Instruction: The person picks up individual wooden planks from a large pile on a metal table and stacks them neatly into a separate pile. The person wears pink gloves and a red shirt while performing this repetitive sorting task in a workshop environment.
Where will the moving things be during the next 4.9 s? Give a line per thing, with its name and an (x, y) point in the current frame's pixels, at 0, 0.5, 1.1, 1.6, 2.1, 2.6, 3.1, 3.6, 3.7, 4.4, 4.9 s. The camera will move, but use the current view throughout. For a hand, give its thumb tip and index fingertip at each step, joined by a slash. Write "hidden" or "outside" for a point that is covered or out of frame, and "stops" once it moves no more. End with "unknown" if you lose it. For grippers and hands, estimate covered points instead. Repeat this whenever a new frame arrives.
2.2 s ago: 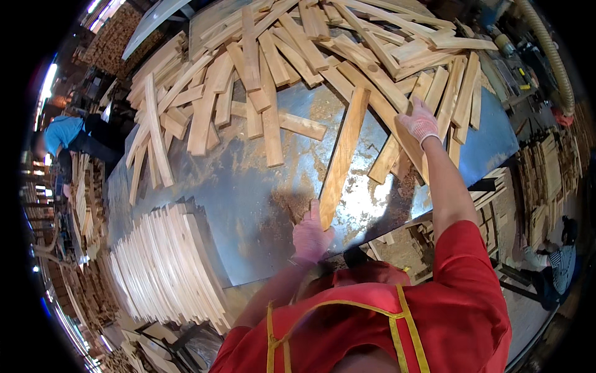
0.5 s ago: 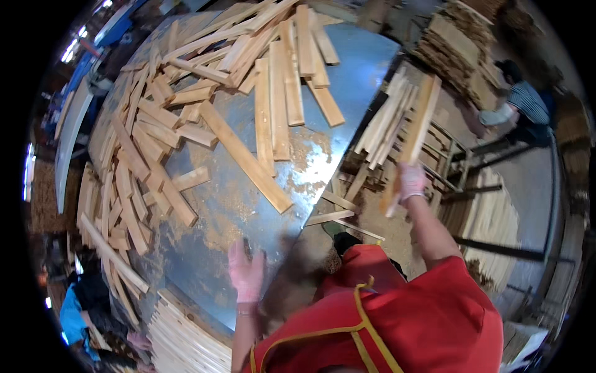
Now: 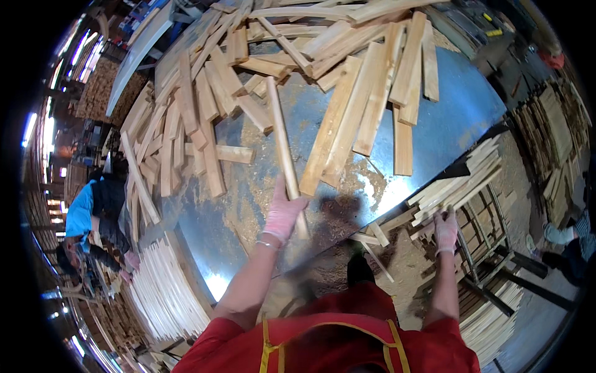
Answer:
pale wooden plank: (286, 154) (215, 203) (195, 277) (192, 267) (192, 267) (192, 267) hidden hidden hidden hidden hidden
pale wooden plank: hidden (413, 121) (255, 225) (210, 254) (216, 261) (216, 261) (216, 261) hidden hidden hidden hidden
knotty wooden plank: hidden hidden hidden hidden (169, 267) (166, 295) (180, 313) (180, 313) (180, 313) (180, 313) hidden
light wooden plank: hidden hidden hidden hidden hidden (174, 175) (195, 275) (191, 270) (186, 273) (175, 282) (167, 285)
left hand: (304, 202)/(293, 184) (246, 267)/(230, 250) (225, 316)/(210, 311) (218, 304)/(206, 298) (182, 282)/(179, 286) (184, 306)/(174, 304) (216, 342)/(208, 345) (211, 301)/(204, 297) (208, 296)/(203, 291) (185, 286)/(190, 279) (187, 311)/(185, 308)
right hand: (433, 212)/(442, 205) (396, 144)/(405, 133) (266, 288)/(260, 273) (194, 269)/(196, 266) (159, 193)/(158, 180) (213, 197)/(203, 183) (215, 299)/(222, 281) (167, 237)/(173, 223) (163, 239)/(171, 230) (187, 282)/(189, 291) (209, 274)/(214, 269)

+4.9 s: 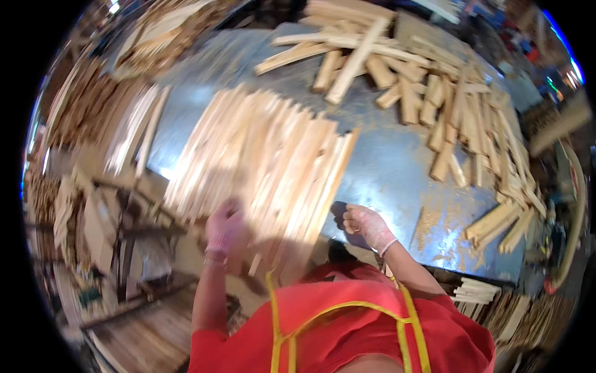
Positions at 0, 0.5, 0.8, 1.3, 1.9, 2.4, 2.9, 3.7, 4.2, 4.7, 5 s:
light wooden plank: (253, 154) (242, 173) (218, 159) (207, 180) (212, 186) stops
tan wooden plank: hidden (445, 130) (449, 139) (349, 204) (391, 162) (349, 188) (349, 188) (349, 188) (349, 188) hidden hidden
pale wooden plank: hidden hidden hidden hidden (463, 100) (463, 100) (449, 161) (350, 194) (349, 198) hidden hidden
tan wooden plank: hidden hidden hidden hidden hidden hidden (451, 151) (374, 206) (345, 196) (339, 199) (339, 199)
pale wooden plank: hidden hidden hidden hidden hidden hidden hidden (453, 132) (463, 122) (438, 167) (433, 173)
left hand: (249, 206)/(240, 197) (264, 225)/(247, 207) (223, 219)/(198, 202) (243, 237)/(225, 219) (354, 245)/(343, 215) (380, 226)/(377, 209) (408, 219)/(408, 214) (332, 243)/(325, 220) (371, 241)/(370, 218) (410, 215)/(404, 213) (407, 226)/(398, 210)
right hand: (357, 211)/(351, 207) (444, 158)/(457, 156) (448, 160)/(447, 157) (340, 256)/(344, 232) (367, 222)/(362, 213) (467, 120)/(473, 123) (443, 191)/(434, 184) (358, 267)/(355, 256) (418, 144)/(427, 139) (452, 180)/(452, 168) (468, 182)/(473, 177)

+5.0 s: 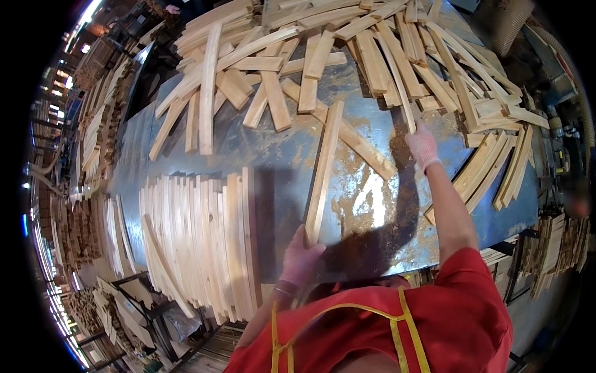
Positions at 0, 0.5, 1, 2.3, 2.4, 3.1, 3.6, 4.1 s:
pale wooden plank: (324, 173) (275, 243) (245, 251) hidden hidden hidden hidden hidden
pale wooden plank: (399, 84) (286, 252) (256, 252) hidden hidden hidden hidden hidden
light wooden plank: (345, 132) (345, 132) (345, 132) (217, 272) (203, 286) (207, 270) (203, 280) (203, 280)
pale wooden plank: hidden hidden hidden (289, 233) (274, 239) (268, 246) stops
light wooden plank: hidden hidden hidden hidden hidden (351, 125) (357, 121) (326, 194)
pale wooden plank: hidden hidden hidden hidden hidden hidden (373, 66) (356, 119)
left hand: (324, 245)/(313, 225) (299, 297)/(301, 280) (304, 300)/(286, 277) (260, 307)/(242, 284) (249, 310)/(227, 292) (211, 292)/(203, 282) (302, 287)/(292, 268) (327, 284)/(318, 260)
right hand: (406, 140)/(414, 128) (294, 278)/(294, 263) (334, 185)/(341, 172) (292, 265)/(300, 248) (270, 276)/(280, 259) (319, 214)/(317, 184) (367, 136)/(363, 120) (406, 150)/(400, 129)

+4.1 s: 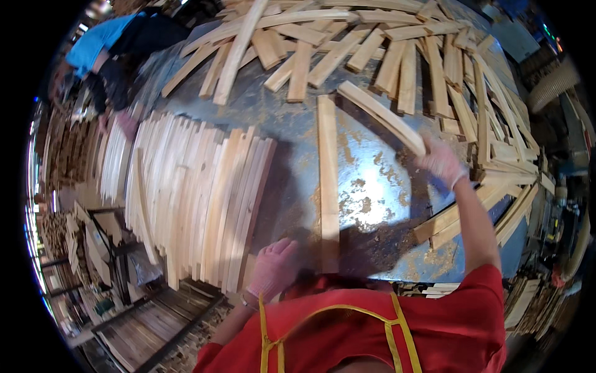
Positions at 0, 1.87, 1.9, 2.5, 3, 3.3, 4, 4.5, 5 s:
bundle of aligned planks: hidden (269, 215) (265, 214) (244, 167) (259, 219) (253, 215) (245, 217) (239, 221) (255, 215)
yellowish wooden plank: hidden hidden hidden hidden hidden hidden hidden (208, 218) (147, 202)
left hand: (300, 267)/(298, 241) (233, 259)/(231, 252) (233, 249)/(228, 242) (224, 206)/(192, 187) (220, 219)/(214, 199) (214, 231)/(218, 219) (215, 267)/(222, 269) (218, 243)/(212, 224) (157, 243)/(145, 232)
right hand: (420, 162)/(420, 141) (288, 206)/(301, 187) (287, 202)/(301, 184) (283, 182)/(298, 142) (289, 220)/(301, 192) (291, 238)/(294, 216) (273, 252)/(269, 226) (263, 243)/(263, 228) (268, 227)/(286, 205)

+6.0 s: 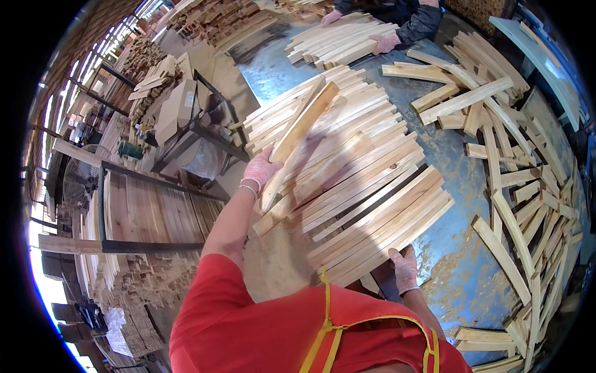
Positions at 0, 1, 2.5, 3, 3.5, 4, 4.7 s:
bundle of aligned planks: (386, 224) (387, 224) (308, 96) (302, 96) stops
yellowish wooden plank: (300, 131) (304, 146) (284, 83) (270, 81) stops
loose bunch of crossed planks: (456, 98) (456, 98) (456, 98) (456, 98) (463, 104) (464, 114) (396, 131)
left hand: (284, 167)/(271, 145) (290, 183)/(279, 167) (250, 101)/(252, 82) (305, 87)/(310, 67) (410, 81)/(416, 62) (402, 121)/(404, 101) (320, 144)/(333, 125)
right hand: (391, 250)/(402, 241) (396, 248)/(404, 244) (300, 100)/(312, 108) (452, 133)/(461, 139) (501, 128)/(509, 136) (479, 147)/(494, 143) (419, 46)/outside

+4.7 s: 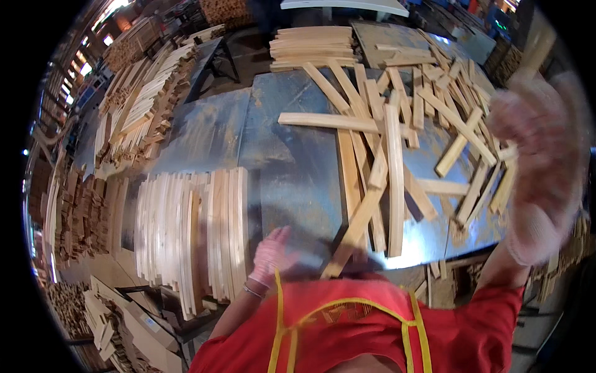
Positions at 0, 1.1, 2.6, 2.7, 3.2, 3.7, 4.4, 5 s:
loose bunch of crossed planks: (372, 177) (372, 177) (372, 177) (372, 177) (372, 177) (348, 196) (348, 197) (336, 206)
pale wooden plank: (395, 177) (395, 177) (283, 213) (277, 217) (246, 234) (247, 242) stops
tan wooden plank: (356, 228) (356, 228) (295, 207) (283, 208) (319, 177) (264, 222) (258, 239) (258, 239)
knotty wooden plank: (331, 121) (331, 121) (331, 121) (331, 121) (331, 121) (358, 163) (333, 222) (327, 223)
left hand: (300, 253)/(287, 230) (328, 262)/(322, 242) (309, 244)/(306, 238) (298, 246)/(292, 241) (259, 257)/(240, 242) (274, 268)/(258, 251) (308, 277)/(299, 257) (308, 268)/(300, 255)
right hand: (485, 188)/(492, 99) (541, 168)/(561, 93) (303, 266)/(304, 242) (310, 252)/(308, 230) (340, 236)/(346, 227) (332, 206)/(330, 190) (358, 221)/(377, 198) (336, 257)/(329, 240)

